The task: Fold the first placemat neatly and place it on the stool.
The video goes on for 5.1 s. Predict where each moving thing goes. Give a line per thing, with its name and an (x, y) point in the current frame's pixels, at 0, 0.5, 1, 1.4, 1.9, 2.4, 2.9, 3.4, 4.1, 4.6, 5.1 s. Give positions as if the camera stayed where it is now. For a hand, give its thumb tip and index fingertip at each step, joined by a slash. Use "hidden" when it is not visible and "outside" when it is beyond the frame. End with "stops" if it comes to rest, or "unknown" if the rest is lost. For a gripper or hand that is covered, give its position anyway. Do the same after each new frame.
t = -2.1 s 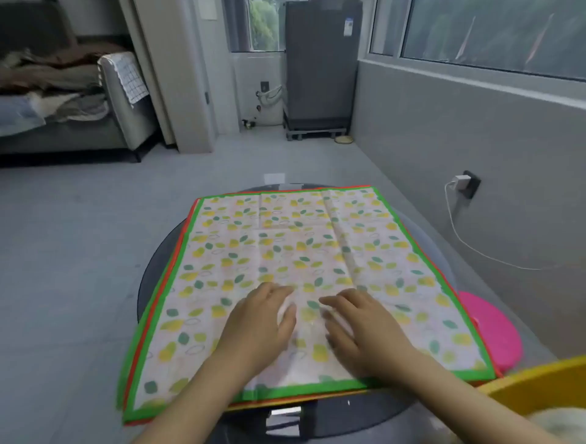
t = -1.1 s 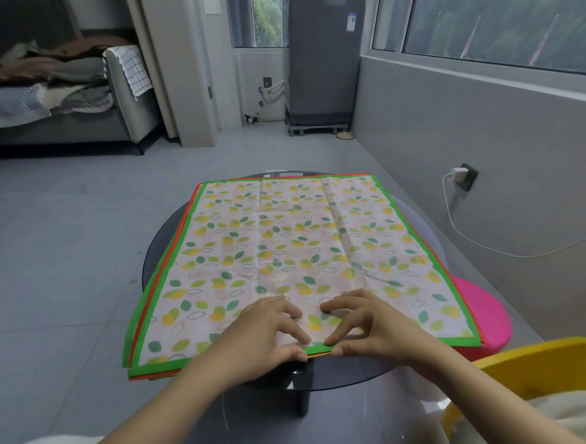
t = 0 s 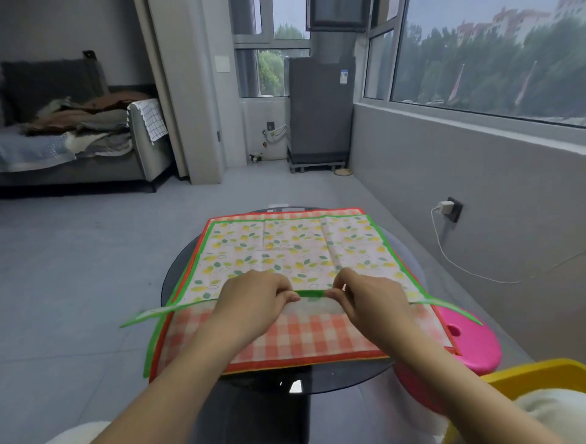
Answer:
lemon-print placemat with green trim: (298, 261) (300, 272) (299, 278) (297, 277) (300, 277) (296, 270) (289, 272) (290, 272) (290, 266) (297, 270) (298, 285)
left hand: (301, 283)/(294, 294) (286, 218)/(284, 223) (286, 256)/(289, 255) (298, 277)/(291, 258) (296, 276)/(291, 257) (298, 276)/(291, 256) (246, 276)/(240, 256) (264, 232)/(265, 231) (268, 211)/(264, 215) (262, 233)/(254, 235) (262, 313)/(255, 314)
right hand: (323, 286)/(336, 286) (322, 225)/(330, 222) (312, 255)/(316, 255) (311, 263)/(310, 263) (353, 270)/(357, 254) (303, 263)/(302, 249) (301, 266)/(298, 253) (302, 229)/(301, 223) (306, 208)/(311, 209) (319, 228)/(327, 225) (322, 312)/(328, 309)

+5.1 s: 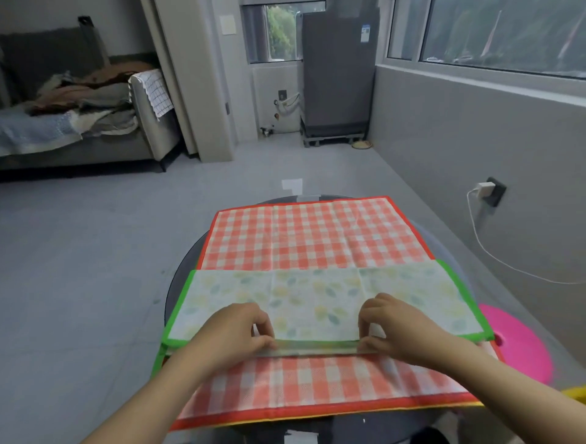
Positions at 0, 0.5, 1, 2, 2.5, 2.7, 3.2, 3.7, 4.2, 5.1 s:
lemon-print placemat with green trim: (320, 302) (318, 306) (322, 310) (309, 311) (328, 309) (330, 308) (327, 309) (359, 305) (368, 303) (353, 297)
left hand: (279, 341)/(271, 342) (300, 279)/(299, 273) (310, 290)/(307, 263) (240, 287)/(239, 264) (237, 286)/(228, 269) (230, 279)/(216, 270) (207, 251)/(210, 253) (301, 229)/(294, 228) (353, 268)/(336, 261) (336, 297)/(323, 279)
right hand: (351, 341)/(358, 335) (329, 293)/(329, 285) (360, 283)/(358, 257) (306, 294)/(305, 266) (275, 307)/(273, 285) (267, 328)/(268, 288) (267, 342)/(269, 286) (327, 262)/(319, 275) (349, 307)/(360, 289) (358, 278)/(352, 269)

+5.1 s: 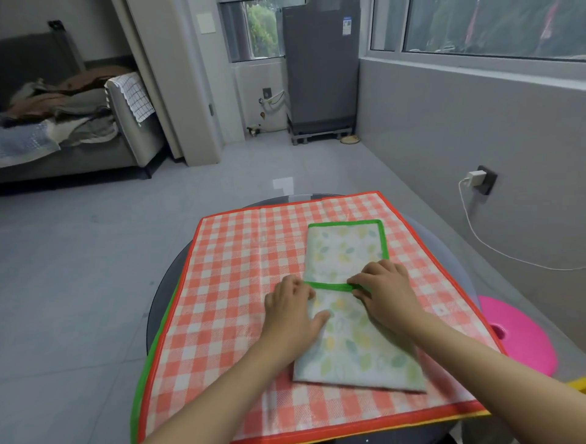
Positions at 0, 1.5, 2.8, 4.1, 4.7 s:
lemon-print placemat with green trim: (348, 302) (351, 297) (355, 330) (363, 333) (569, 217)
left hand: (329, 304)/(315, 285) (312, 264)/(309, 275) (329, 294)/(325, 276) (321, 296)/(314, 290) (509, 206)/(505, 216)
right hand: (352, 282)/(346, 272) (380, 270)/(393, 281) (373, 287)/(362, 273) (391, 287)/(395, 280) outside

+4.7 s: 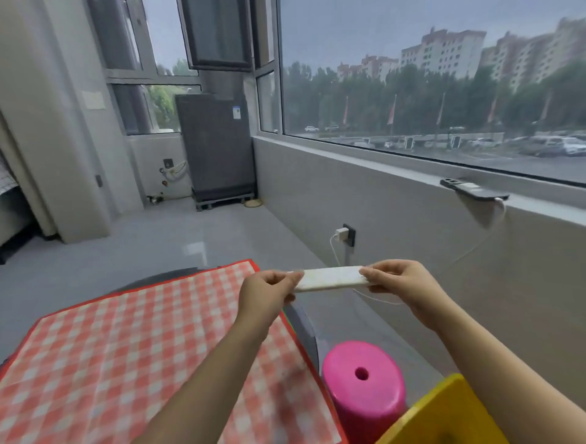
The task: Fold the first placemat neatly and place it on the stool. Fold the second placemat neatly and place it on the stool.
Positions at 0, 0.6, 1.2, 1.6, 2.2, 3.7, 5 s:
lemon-print placemat with green trim: (331, 278) (369, 330) (360, 370) (365, 368) stops
red checkered placemat: (165, 357) (165, 357) (165, 357) (165, 357) (165, 357) (185, 357) (199, 370)
left hand: (300, 273)/(297, 282) (357, 345)/(344, 328) (352, 396)/(347, 375) (358, 343)/(348, 325) (199, 388)/(209, 361) outside (99, 366)/(104, 366)
right hand: (361, 270)/(358, 274) (391, 347)/(395, 327) (378, 393)/(387, 375) (370, 346)/(376, 327) (213, 392)/(211, 357) outside (159, 340)/(166, 343)

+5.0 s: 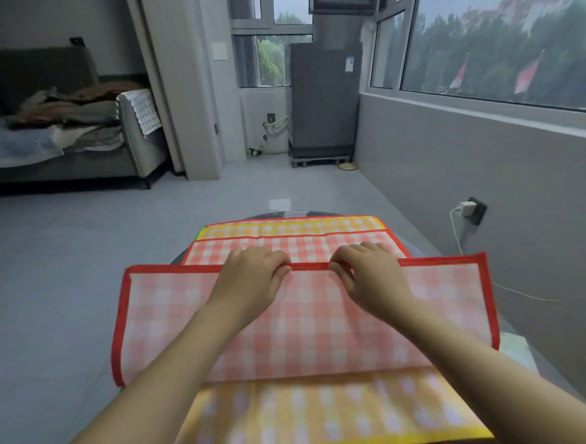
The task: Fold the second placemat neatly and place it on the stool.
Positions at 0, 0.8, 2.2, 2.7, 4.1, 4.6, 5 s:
red checkered placemat: (307, 307) (306, 312) (300, 302) (309, 303) (298, 332) (310, 315) (302, 316)
left hand: (286, 267)/(284, 270) (296, 295)/(297, 292) (307, 320)/(304, 290) (215, 325)/(218, 292) (271, 226)/(269, 230) (266, 230)/(259, 238) (272, 333)/(262, 343)
right hand: (332, 260)/(334, 265) (317, 283)/(320, 282) (314, 299)/(312, 276) (318, 305)/(310, 278) (320, 224)/(325, 227) (336, 224)/(343, 222) (347, 319)/(358, 318)

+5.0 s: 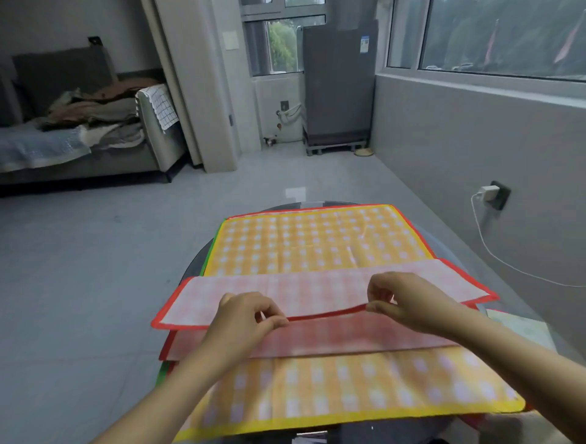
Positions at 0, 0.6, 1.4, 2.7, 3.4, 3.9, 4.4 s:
red checkered placemat: (320, 302) (318, 309) (319, 313) (320, 314) (321, 314) (330, 313) (326, 314)
left hand: (293, 317)/(284, 326) (298, 356)/(287, 353) (309, 298)/(301, 270) (308, 296)/(301, 268) (256, 295)/(254, 271) (231, 292)/(227, 273) (209, 282)/(197, 263)
right hand: (363, 304)/(373, 303) (366, 354)/(375, 345) (352, 345)/(348, 321) (378, 275)/(390, 251) (306, 292)/(307, 266) (287, 298)/(280, 279) (264, 340)/(266, 292)

